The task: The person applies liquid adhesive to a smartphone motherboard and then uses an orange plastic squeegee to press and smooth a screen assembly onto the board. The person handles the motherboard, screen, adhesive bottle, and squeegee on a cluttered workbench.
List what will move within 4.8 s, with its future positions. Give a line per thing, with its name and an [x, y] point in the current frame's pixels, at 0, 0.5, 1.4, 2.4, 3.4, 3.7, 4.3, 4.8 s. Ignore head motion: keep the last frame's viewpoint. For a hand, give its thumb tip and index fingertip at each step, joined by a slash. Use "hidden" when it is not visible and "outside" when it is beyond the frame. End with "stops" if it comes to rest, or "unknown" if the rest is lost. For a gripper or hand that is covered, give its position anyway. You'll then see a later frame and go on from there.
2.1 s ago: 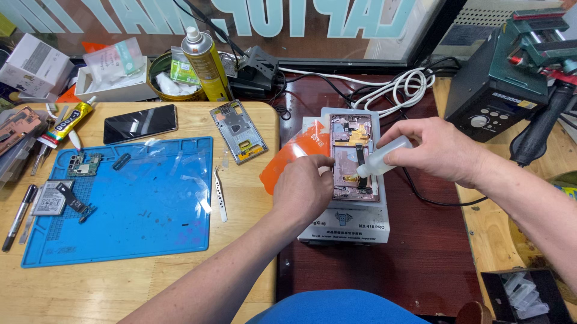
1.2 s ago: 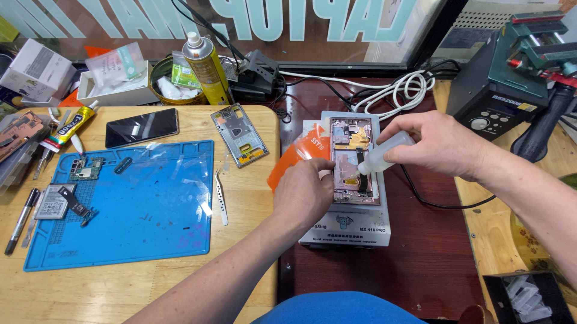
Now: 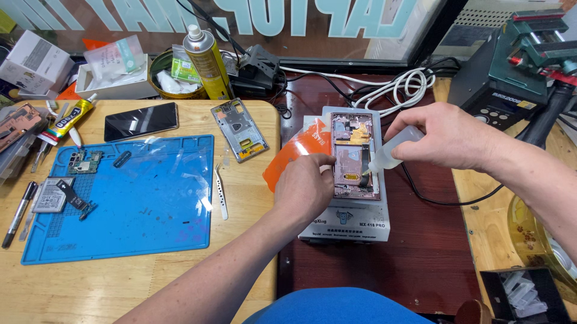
small translucent squeeze bottle: [395, 149] [386, 150] [388, 153] [406, 170] [411, 170] [413, 172] [406, 137] [386, 116]
left hand: [329, 171]/[333, 163] [328, 172]/[333, 163] [327, 171]/[332, 163] [326, 172]/[332, 163] [325, 171]/[331, 164] [328, 172]/[332, 165] [333, 173]/[332, 163] [330, 181]/[321, 173]
right hand: [394, 153]/[391, 143] [385, 154]/[382, 144] [392, 154]/[384, 145] [403, 172]/[404, 162] [409, 171]/[408, 163] [418, 170]/[410, 168] [420, 136]/[406, 129] [387, 121]/[387, 106]

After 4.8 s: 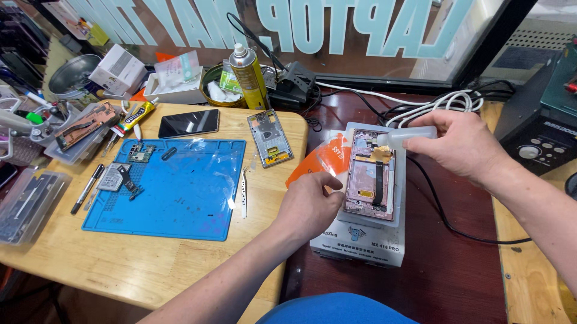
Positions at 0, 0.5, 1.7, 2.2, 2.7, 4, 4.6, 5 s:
small translucent squeeze bottle: [408, 139] [405, 139] [216, 107] [216, 115] stops
orange plastic sheet: [319, 162] [320, 166] [296, 168] [304, 168] [319, 155] [313, 166] [309, 170] [308, 171]
left hand: [342, 194]/[336, 186] [342, 201]/[336, 196] [224, 116]/[217, 112] [219, 133]/[215, 130] [315, 189]/[310, 167] [381, 223]/[341, 174] [380, 224]/[344, 178] [378, 224]/[343, 184]
right hand: [408, 144]/[411, 129] [407, 146]/[410, 135] [310, 176]/[314, 172] [360, 180]/[356, 180] [410, 126]/[410, 118] [359, 142]/[358, 140] stops

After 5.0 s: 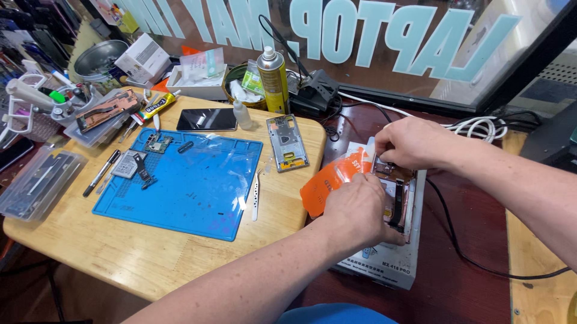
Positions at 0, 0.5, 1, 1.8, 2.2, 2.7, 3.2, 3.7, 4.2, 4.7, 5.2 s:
left hand: [402, 246]/[368, 200] [399, 230]/[369, 193] [376, 192]/[368, 182] [370, 196]/[369, 182] [375, 196]/[371, 177] [368, 195]/[371, 176] [365, 195]/[368, 175] [365, 197]/[371, 170] [363, 196]/[369, 168] [365, 196]/[370, 169] [362, 203]/[368, 170]

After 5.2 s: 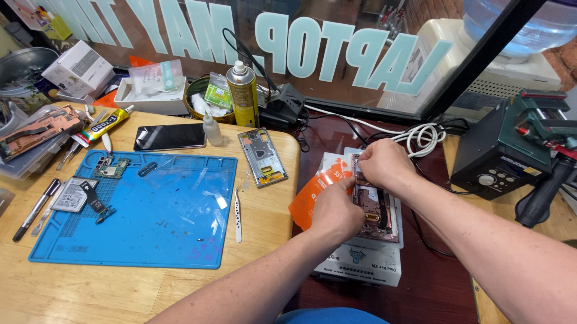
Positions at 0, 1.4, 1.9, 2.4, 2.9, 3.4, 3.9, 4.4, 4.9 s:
right hand: [363, 164]/[362, 163] [365, 163]/[366, 162] [361, 167]/[362, 167] [364, 166]/[361, 160] [364, 169]/[367, 163] [366, 162]/[367, 163] [361, 163]/[363, 163] [362, 162]/[364, 162] [370, 157]/[374, 153]

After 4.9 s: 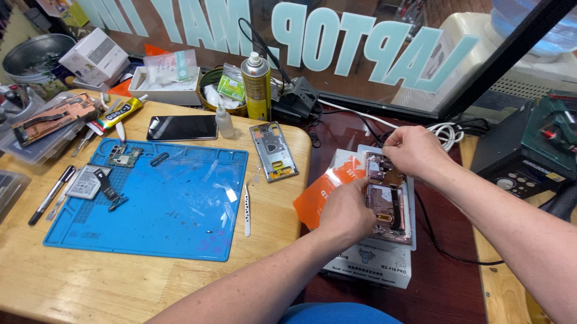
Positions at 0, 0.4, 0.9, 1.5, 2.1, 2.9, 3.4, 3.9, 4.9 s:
orange plastic sheet: [323, 191] [323, 189] [342, 190] [336, 188] [324, 187] stops
left hand: [366, 213]/[366, 179] [376, 205]/[361, 178] [324, 207]/[324, 215] [297, 207]/[295, 212] [222, 212]/[224, 207] [226, 173]/[232, 164] [225, 191]/[227, 184] [223, 190]/[227, 187] [206, 175]/[210, 173]
right hand: [383, 156]/[387, 152] [385, 164]/[381, 149] [340, 220]/[335, 211] [318, 206]/[314, 208] [241, 214]/[241, 214] [253, 218]/[267, 205] [252, 220]/[265, 204] [252, 222]/[265, 206] [260, 196]/[263, 189]

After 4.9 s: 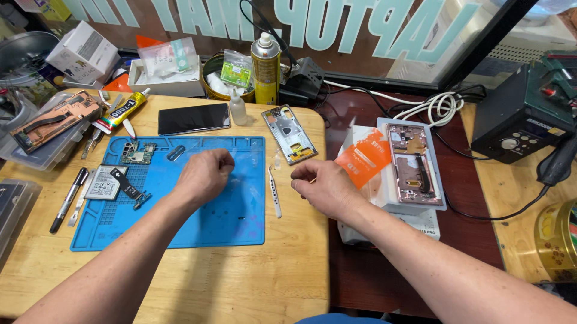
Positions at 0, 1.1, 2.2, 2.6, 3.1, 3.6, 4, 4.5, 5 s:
orange plastic sheet: [364, 158] [355, 170] [354, 169] [354, 169] [353, 168] [354, 168] [357, 167] [353, 169] [353, 171]
left hand: [231, 169]/[234, 166] [407, 192]/[396, 162] [399, 185]/[398, 176] [398, 183]/[396, 176] [397, 185]/[396, 174] [404, 186]/[398, 172] [403, 184]/[397, 169] [406, 190]/[394, 171] [403, 190]/[393, 167]
right hand: [293, 182]/[293, 176] [410, 151]/[410, 148] [400, 142]/[402, 142] [400, 145]/[401, 141] [398, 143]/[403, 143] [397, 142]/[402, 139] [400, 142]/[405, 141] [398, 141]/[404, 144] [400, 145]/[397, 139]

